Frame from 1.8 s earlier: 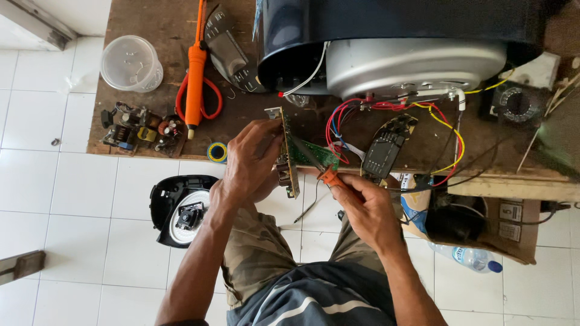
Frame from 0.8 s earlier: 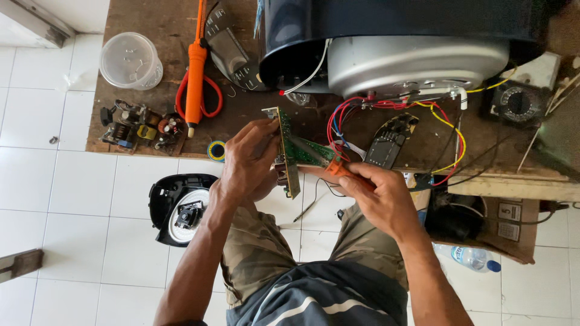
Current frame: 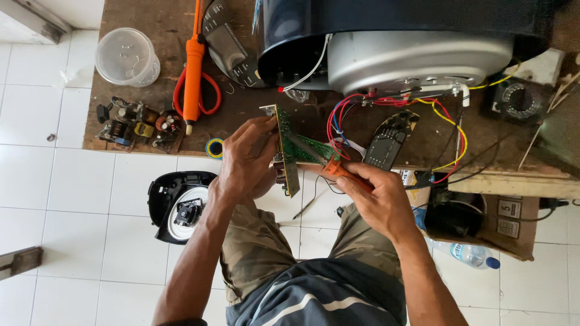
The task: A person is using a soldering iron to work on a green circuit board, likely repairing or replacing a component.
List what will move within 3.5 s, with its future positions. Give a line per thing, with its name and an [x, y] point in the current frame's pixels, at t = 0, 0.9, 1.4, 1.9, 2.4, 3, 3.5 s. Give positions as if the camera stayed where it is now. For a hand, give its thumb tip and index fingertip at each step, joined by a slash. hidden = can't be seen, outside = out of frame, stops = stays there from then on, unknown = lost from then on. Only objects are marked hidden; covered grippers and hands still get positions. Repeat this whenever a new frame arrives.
orange-handled soldering iron: [333, 168] [346, 155] [347, 159] [341, 166] [343, 167] [326, 161] [318, 150]
left hand: [277, 139]/[278, 125] [281, 137]/[286, 126] [287, 137]/[290, 125] [286, 137]/[289, 128] [278, 136]/[285, 126] [282, 136]/[280, 129] [250, 175]/[247, 159]
right hand: [341, 183]/[338, 178] [354, 171]/[346, 162] [351, 177]/[346, 167] [339, 187]/[337, 177] [344, 190]/[345, 179] [301, 190]/[316, 181] [298, 183]/[313, 175]

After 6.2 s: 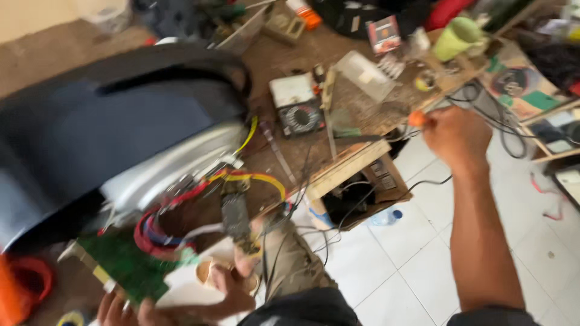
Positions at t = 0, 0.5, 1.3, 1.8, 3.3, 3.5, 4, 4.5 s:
orange-handled soldering iron: [418, 119] [404, 122] stops
large green circuit board: [122, 265] [105, 274] [100, 286] [93, 289] [115, 263] [111, 260] [115, 258] [109, 259]
slim silver metal tweezers: [278, 154] [263, 185] [212, 289] outside outside outside [101, 323] outside
left hand: [150, 304]/[127, 293] [134, 312]/[114, 297] [147, 301]/[100, 289] [141, 307]/[95, 296] [161, 274]/[125, 270] [157, 272]/[126, 270] [157, 267]/[128, 270] [154, 272]/[117, 267]
right hand: [429, 122]/[431, 127] [269, 160]/[279, 152] [211, 304]/[215, 284] outside outside outside outside outside

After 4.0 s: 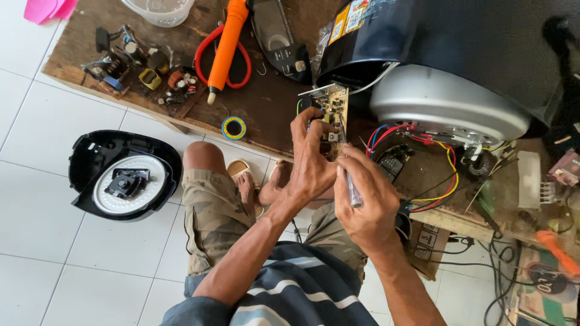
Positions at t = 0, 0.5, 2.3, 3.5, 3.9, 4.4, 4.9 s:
orange-handled soldering iron: [546, 238] [546, 238] hidden [335, 165] [335, 164] stops
large green circuit board: [333, 121] [332, 119] [306, 135] stops
slim silver metal tweezers: [349, 167] [344, 177] [255, 174] [255, 178] [257, 178] stops
left hand: [350, 159]/[333, 139] [348, 160]/[331, 130] [279, 146]/[281, 132] [281, 147]/[285, 134] stops
right hand: [341, 171]/[339, 164] [336, 176]/[334, 170] [486, 292]/[497, 264] [343, 185]/[341, 171] [342, 183]/[342, 171] [339, 183]/[344, 170] [343, 181]/[348, 167]

